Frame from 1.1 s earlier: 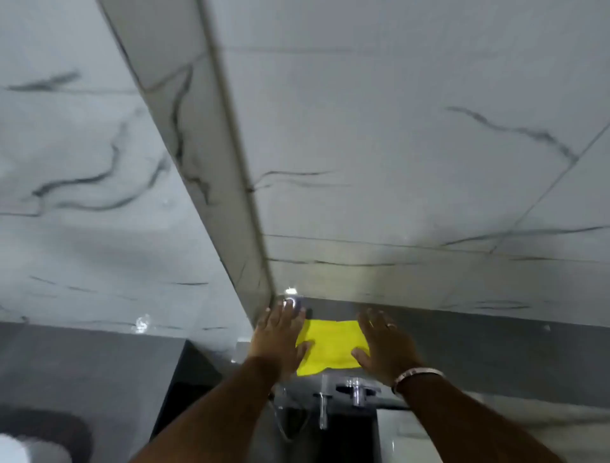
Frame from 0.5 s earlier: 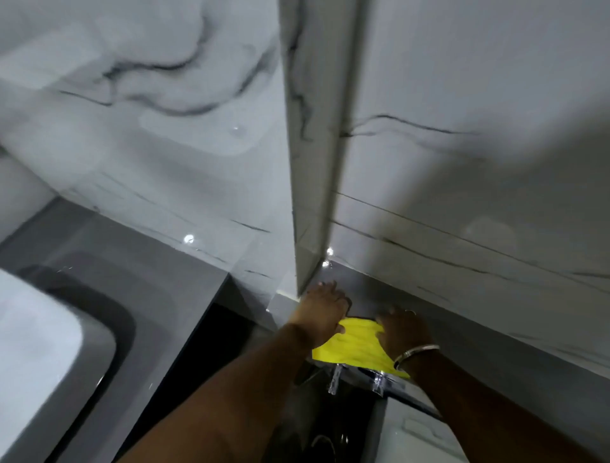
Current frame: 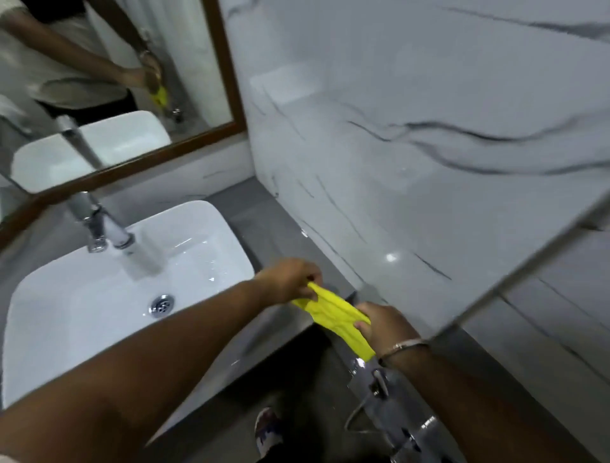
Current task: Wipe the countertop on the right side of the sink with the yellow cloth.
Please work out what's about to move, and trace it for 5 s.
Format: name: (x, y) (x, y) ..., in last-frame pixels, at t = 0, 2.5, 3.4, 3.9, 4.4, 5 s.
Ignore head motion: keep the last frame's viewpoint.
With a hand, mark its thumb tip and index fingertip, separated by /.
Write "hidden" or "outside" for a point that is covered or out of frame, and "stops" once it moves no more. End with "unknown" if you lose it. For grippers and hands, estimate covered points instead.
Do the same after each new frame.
yellow cloth: (335, 315) (301, 258) (299, 290) (276, 314) (204, 373) (139, 414)
left hand: (312, 291)/(312, 279) (260, 270)/(240, 225) (257, 263)/(231, 232) (122, 348)/(95, 330) (109, 354)/(84, 331) (91, 366)/(70, 336)
right hand: (352, 318)/(351, 310) (293, 270)/(284, 251) (296, 294)/(287, 278) (275, 323)/(263, 307) (200, 387)/(191, 363) (150, 424)/(131, 395)

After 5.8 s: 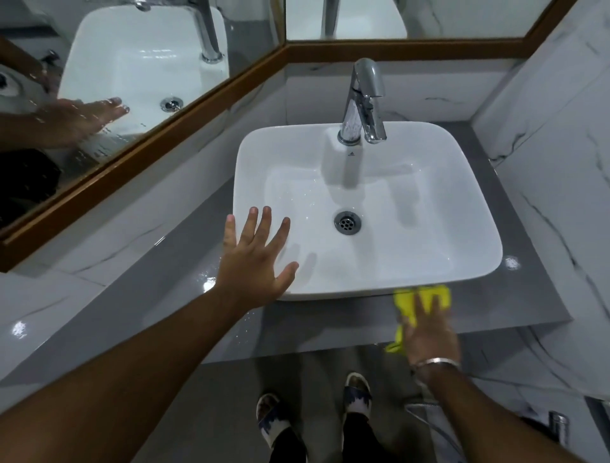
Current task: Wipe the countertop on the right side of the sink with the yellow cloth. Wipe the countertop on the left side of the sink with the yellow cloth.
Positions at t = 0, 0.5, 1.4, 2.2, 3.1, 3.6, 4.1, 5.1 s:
yellow cloth: (417, 310) (315, 331) (316, 333) (257, 327) (191, 287) (176, 280) (102, 343) (191, 330)
left hand: (295, 260)/(285, 218) (291, 262)/(282, 220) (298, 265)/(285, 222) (264, 350)/(258, 328) (204, 287)/(189, 271) (183, 286)/(166, 272) (115, 327)/(90, 332) (210, 333)/(195, 309)
right hand: (407, 316)/(417, 296) (327, 350)/(319, 318) (383, 265)/(387, 235) (278, 267)/(276, 241) (278, 267)/(277, 248) stops

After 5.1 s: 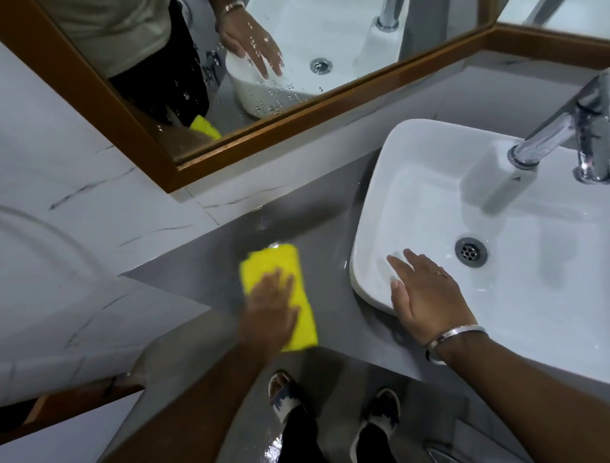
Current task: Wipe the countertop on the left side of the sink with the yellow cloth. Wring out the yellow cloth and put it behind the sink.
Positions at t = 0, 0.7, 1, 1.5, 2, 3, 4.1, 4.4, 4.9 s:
yellow cloth: (278, 296) (235, 287) (331, 320) (319, 313) (327, 334) outside (506, 280) (516, 278) (537, 269)
left hand: (294, 307)/(287, 278) (259, 281)/(233, 277) (341, 307)/(322, 307) (288, 336)/(297, 294) (299, 310)/(303, 299) (546, 305)/(561, 257) (533, 299)/(526, 292) (546, 290)/(542, 286) (515, 285)/(524, 250)
right hand: (397, 280)/(393, 258) (398, 283)/(394, 260) (398, 282)/(395, 258) (335, 371)/(349, 316) (321, 339)/(326, 339) outside (536, 272)/(526, 263) (533, 250)/(519, 244) (554, 285)/(541, 255)

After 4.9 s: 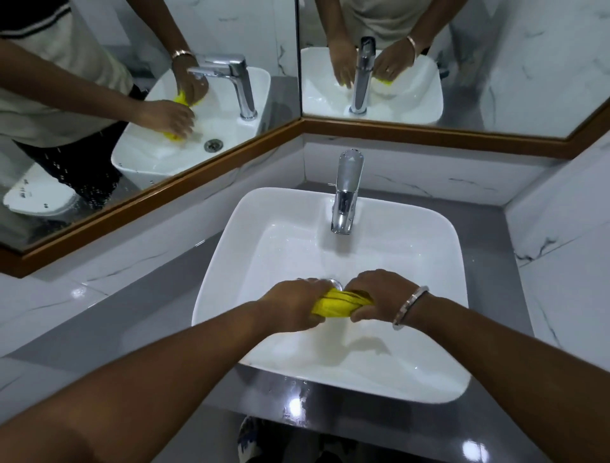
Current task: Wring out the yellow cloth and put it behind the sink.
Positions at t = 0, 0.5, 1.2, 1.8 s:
yellow cloth: (338, 304) (335, 303) (318, 292) outside
left hand: (324, 320)/(334, 287) (334, 306)/(320, 291) (290, 283)/(295, 275) outside
right hand: (350, 316)/(346, 291) (350, 299)/(353, 291) (346, 315)/(352, 304) outside

